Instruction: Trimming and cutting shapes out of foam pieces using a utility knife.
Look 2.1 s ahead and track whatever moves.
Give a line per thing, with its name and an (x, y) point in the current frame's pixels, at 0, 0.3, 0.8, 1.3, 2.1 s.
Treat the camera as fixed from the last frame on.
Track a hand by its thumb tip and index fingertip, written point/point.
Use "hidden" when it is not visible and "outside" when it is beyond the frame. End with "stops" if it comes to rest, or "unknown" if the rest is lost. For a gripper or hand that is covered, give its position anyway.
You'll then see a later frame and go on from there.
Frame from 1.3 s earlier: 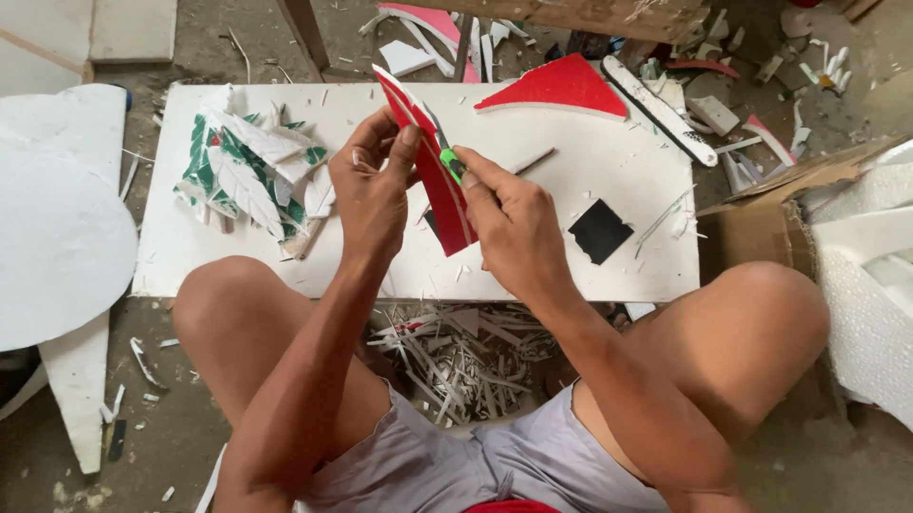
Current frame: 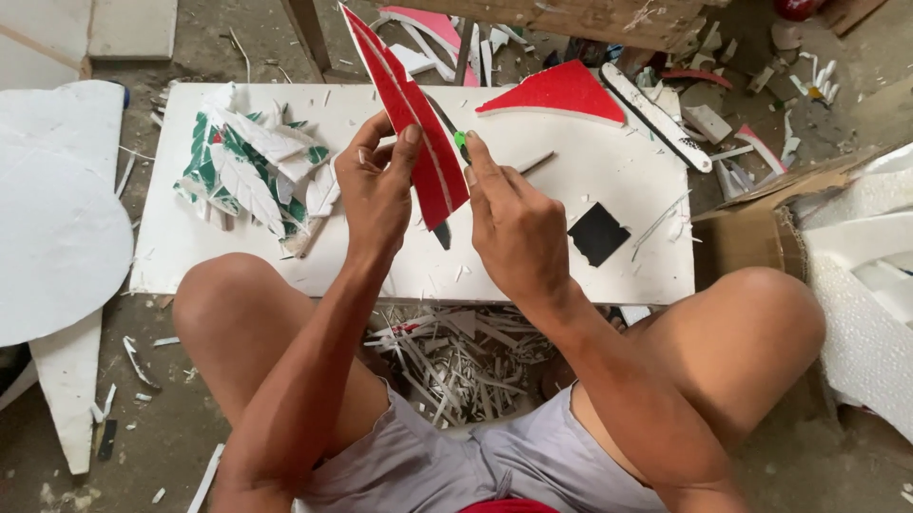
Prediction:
red leaf-shaped foam piece: (411, 120) (423, 120) (437, 127) (393, 113) (435, 117)
green utility knife: (461, 141) (462, 147) (465, 143) (484, 137) (466, 150)
left hand: (416, 127)/(409, 107) (429, 134)/(423, 114) (443, 142)/(437, 126) (391, 114)/(394, 107) (441, 136)/(443, 121)
right hand: (472, 173)/(465, 134) (473, 168)/(464, 135) (477, 165)/(468, 134) (499, 163)/(486, 128) (492, 170)/(470, 146)

